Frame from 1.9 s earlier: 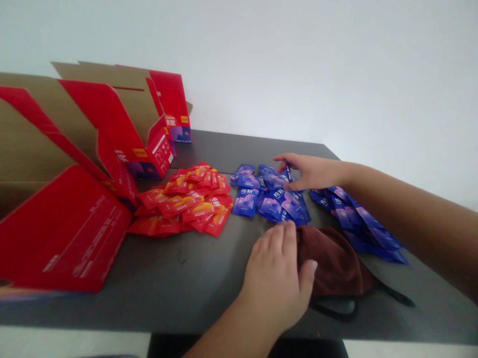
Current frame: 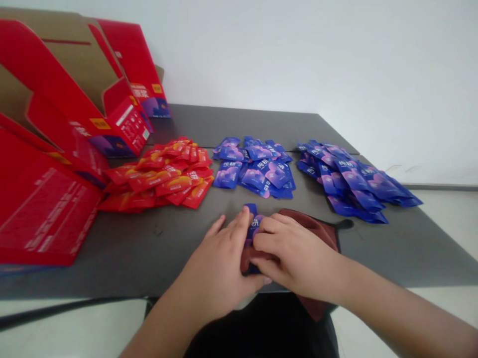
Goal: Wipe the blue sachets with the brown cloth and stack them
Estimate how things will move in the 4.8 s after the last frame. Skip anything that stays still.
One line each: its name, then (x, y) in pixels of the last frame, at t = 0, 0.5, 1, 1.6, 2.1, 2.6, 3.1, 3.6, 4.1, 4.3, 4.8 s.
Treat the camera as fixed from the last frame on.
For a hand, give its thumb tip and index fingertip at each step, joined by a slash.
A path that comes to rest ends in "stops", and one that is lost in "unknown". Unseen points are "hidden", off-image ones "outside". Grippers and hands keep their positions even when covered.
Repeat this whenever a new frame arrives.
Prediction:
brown cloth: (306, 251) (299, 249) (308, 269) (300, 244) (300, 249) (299, 246) (298, 246) (298, 246) (297, 246) (297, 247) (298, 255)
blue sachet: (253, 231) (256, 249) (251, 237) (256, 246) (256, 246) (256, 247) (256, 247) (256, 247) (256, 247) (256, 244) (253, 238)
left hand: (264, 274)/(254, 209) (264, 275)/(250, 208) (257, 272)/(250, 209) (260, 272)/(250, 210) (261, 273)/(250, 211) (241, 263)/(253, 275) (238, 269)/(241, 273) (231, 268)/(240, 273) (250, 260)/(247, 244) (263, 265)/(248, 213) (264, 272)/(250, 211)
right hand: (254, 258)/(258, 261) (256, 224)/(246, 217) (260, 261)/(249, 265) (256, 216)/(253, 216) (254, 238)/(252, 234) (253, 231)/(250, 226) (253, 231)/(249, 226) (253, 232)/(248, 226) (255, 229)/(250, 222) (260, 225)/(250, 219) (252, 251)/(248, 251)

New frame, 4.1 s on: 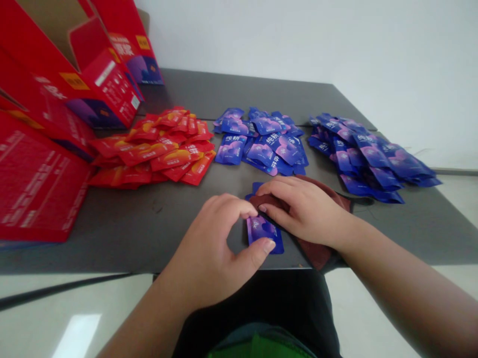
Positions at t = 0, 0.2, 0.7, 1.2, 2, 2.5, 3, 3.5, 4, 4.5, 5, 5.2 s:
brown cloth: (312, 224) (315, 225) (317, 235) (312, 224) (311, 222) (316, 227) (314, 226) (317, 231) (316, 215) (320, 218) (316, 227) (313, 223)
blue sachet: (264, 225) (263, 222) (260, 216) (263, 219) (263, 221) (263, 220) (263, 219) (260, 216) (267, 215) (263, 211) (259, 220) (259, 213)
left hand: (258, 238)/(255, 221) (270, 242)/(254, 190) (271, 249)/(257, 188) (272, 248)/(255, 190) (268, 237)/(254, 188) (272, 251)/(252, 189) (281, 270)/(274, 240) (271, 271)/(274, 245) (288, 235)/(275, 212) (270, 225)/(257, 195) (277, 255)/(253, 184) (270, 234)/(257, 191)
right hand: (262, 207)/(256, 199) (269, 202)/(258, 195) (260, 229)/(255, 229) (270, 197)/(263, 193) (268, 191)/(263, 188) (258, 216)/(255, 214) (269, 193)/(263, 191) (264, 228)/(257, 224) (282, 174)/(281, 174) (283, 179)/(282, 178) (261, 207)/(261, 210) (265, 193)/(265, 195)

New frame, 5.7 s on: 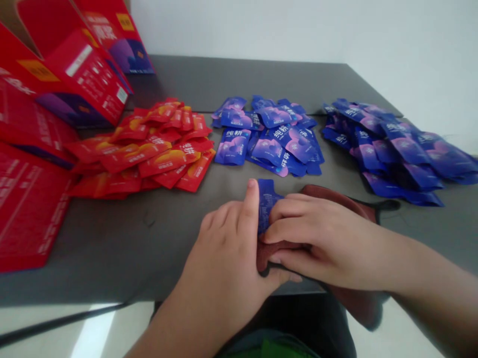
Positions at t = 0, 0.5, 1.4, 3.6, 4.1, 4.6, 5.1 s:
brown cloth: (340, 254) (333, 242) (330, 232) (332, 202) (332, 202) (330, 206) (326, 213)
blue sachet: (267, 214) (272, 227) (273, 226) hidden hidden hidden hidden
left hand: (287, 266)/(257, 183) (289, 256)/(254, 188) (290, 263)/(270, 193) (360, 241)/(346, 200) unknown
right hand: (272, 259)/(267, 260) (267, 208)/(266, 210) (276, 188)/(270, 187) unknown

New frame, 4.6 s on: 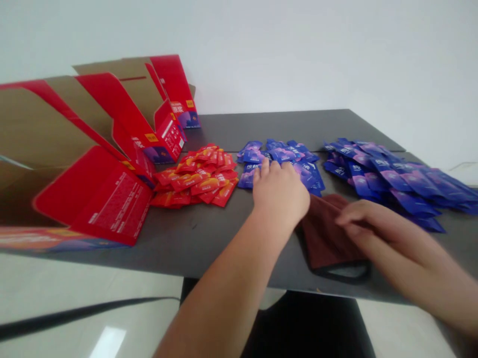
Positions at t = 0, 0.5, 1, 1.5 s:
brown cloth: (332, 226) (321, 227) (328, 236) (334, 243)
blue sachet: (282, 154) (278, 152) (267, 232) (266, 226)
left hand: (298, 176)/(288, 169) (292, 160)/(279, 146) (280, 253)/(256, 222) (285, 263)/(273, 221)

